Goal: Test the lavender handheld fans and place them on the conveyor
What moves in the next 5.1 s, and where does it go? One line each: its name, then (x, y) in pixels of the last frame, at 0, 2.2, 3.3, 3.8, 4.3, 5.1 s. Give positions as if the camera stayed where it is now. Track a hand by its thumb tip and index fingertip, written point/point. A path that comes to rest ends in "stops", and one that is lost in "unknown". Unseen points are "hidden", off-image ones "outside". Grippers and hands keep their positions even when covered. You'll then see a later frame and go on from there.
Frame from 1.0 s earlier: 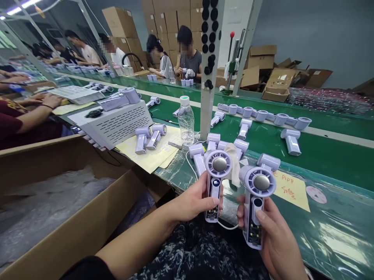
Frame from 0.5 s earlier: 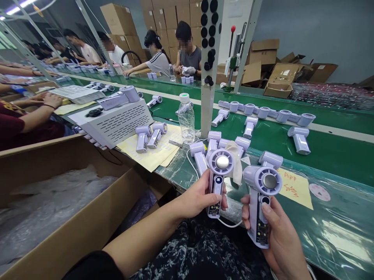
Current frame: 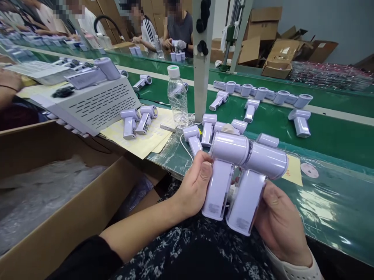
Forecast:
lavender handheld fan: (223, 173) (247, 192) hidden hidden hidden hidden
lavender handheld fan: (254, 184) (253, 223) hidden hidden (288, 158) (288, 158)
lavender handheld fan: (251, 110) (251, 110) (253, 105) (253, 104) (201, 153) (185, 152)
lavender handheld fan: (219, 100) (219, 100) (219, 100) (229, 76) (220, 143) (200, 145)
white charging cable: (183, 144) (183, 144) (183, 144) (183, 144) (183, 144) (202, 220)
left hand: (211, 159)/(213, 165) (255, 220)/(237, 163) (189, 161)/(192, 154) (189, 165)/(193, 161) (199, 145)/(214, 151) (164, 143)/(196, 153)
right hand: (263, 179)/(250, 178) (240, 227)/(250, 150) unknown

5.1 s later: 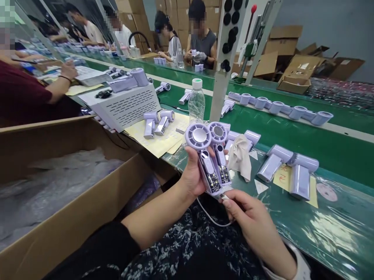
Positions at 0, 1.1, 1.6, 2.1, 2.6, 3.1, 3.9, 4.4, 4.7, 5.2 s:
lavender handheld fan: (203, 156) (183, 159) (188, 162) (208, 161) (224, 161) (224, 164) (222, 160) (221, 163) (222, 166) (244, 175)
lavender handheld fan: (219, 150) (206, 151) (210, 152) (273, 181) (265, 181) (254, 180) (264, 180) (266, 182) (265, 183) (277, 186)
white charging cable: (213, 221) (204, 225) (213, 224) (233, 211) stops
left hand: (190, 145)/(213, 157) (168, 148)/(201, 165) (173, 159)/(207, 165) unknown
right hand: (222, 198)/(221, 209) (218, 193)/(217, 216) (225, 194)/(222, 213) (242, 193)/(238, 174) (257, 192)/(248, 186) (249, 190)/(240, 180) (260, 183)/(248, 185) (261, 185)/(250, 185) (272, 181)/(252, 184) (284, 182)/(268, 179)

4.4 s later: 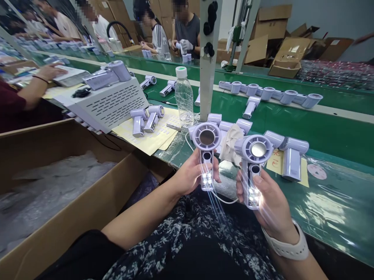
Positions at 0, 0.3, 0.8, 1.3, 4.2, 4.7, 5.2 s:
lavender handheld fan: (206, 154) (208, 157) (227, 164) (224, 164) hidden hidden hidden
lavender handheld fan: (254, 168) (252, 169) (263, 172) (265, 178) hidden hidden hidden
lavender handheld fan: (251, 107) (251, 107) (251, 107) (251, 107) (289, 108) (239, 99) (198, 150)
lavender handheld fan: hidden hidden hidden hidden (230, 102) (224, 95) (213, 145)
left hand: (216, 165)/(215, 153) (214, 155)/(212, 154) (230, 178)/(224, 158) (220, 164)/(233, 162) (200, 163)/(204, 156) (202, 163)/(205, 156) (201, 148)/(214, 147)
right hand: (250, 172)/(240, 173) (261, 167)/(242, 171) (271, 166)/(256, 165) (279, 166)/(258, 173) (273, 107)/(276, 105) (232, 103)/(237, 101) (229, 158)/(227, 159)

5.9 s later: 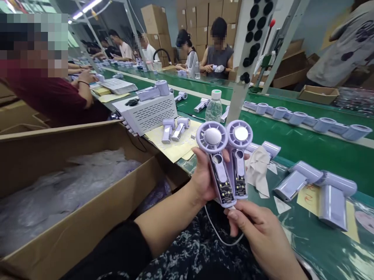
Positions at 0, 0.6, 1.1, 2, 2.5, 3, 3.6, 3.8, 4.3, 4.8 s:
lavender handheld fan: (217, 159) (209, 163) (214, 170) (224, 195) (224, 192) (224, 158) (235, 173) (241, 174) (236, 170) (237, 166)
lavender handheld fan: (239, 156) (232, 158) (234, 160) (246, 200) (243, 200) (288, 183) (284, 190) (279, 188) (283, 197) (292, 197)
white charging cable: (221, 240) (221, 237) (228, 243) (253, 232) stops
white wiping cloth: (258, 169) (258, 169) (258, 169) (269, 209) (267, 188) (265, 181) stops
left hand: (195, 147)/(228, 163) (190, 148)/(221, 167) (192, 161)/(225, 175) (205, 173)/(232, 208) (208, 169)/(230, 204) (221, 167)/(225, 160) (245, 196)/(244, 179) (249, 199)/(245, 182) (245, 183)/(241, 173) (245, 180)/(242, 174)
right hand: (229, 209)/(235, 236) (236, 202)/(232, 221) (244, 197)/(240, 223) (260, 176)/(260, 164) (273, 163)/(260, 161) (260, 210)/(262, 187) (275, 199)/(269, 191) (272, 199)/(264, 191) (278, 201)/(267, 195) (287, 206)/(276, 197)

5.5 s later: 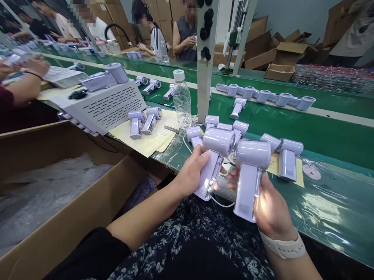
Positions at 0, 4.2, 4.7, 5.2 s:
lavender handheld fan: (238, 107) (238, 107) (246, 92) (246, 90)
lavender handheld fan: hidden (229, 102) (229, 102) (239, 102)
right hand: (262, 167)/(238, 169) (286, 119)/(286, 124) (239, 109)/(243, 108) (245, 110)/(248, 113)

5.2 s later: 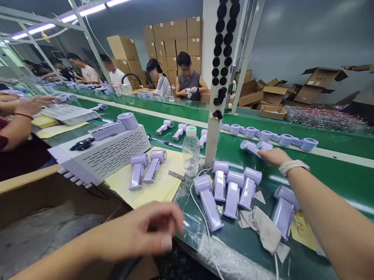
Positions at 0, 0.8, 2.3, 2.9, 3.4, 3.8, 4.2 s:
lavender handheld fan: (264, 148) (213, 240) (205, 250) (205, 262) (211, 229) (234, 258) (239, 260)
lavender handheld fan: (250, 148) (234, 220) (236, 244) (233, 247) outside outside outside
white charging cable: (209, 245) outside outside outside outside stops
left hand: (171, 238)/(176, 226) (197, 233)/(218, 225) (178, 231)/(219, 237) (182, 255)/(221, 240) (204, 231)/(217, 219) outside/(244, 240) outside/(241, 254)
right hand: (256, 154)/(259, 156) (269, 225)/(266, 228) outside outside unknown

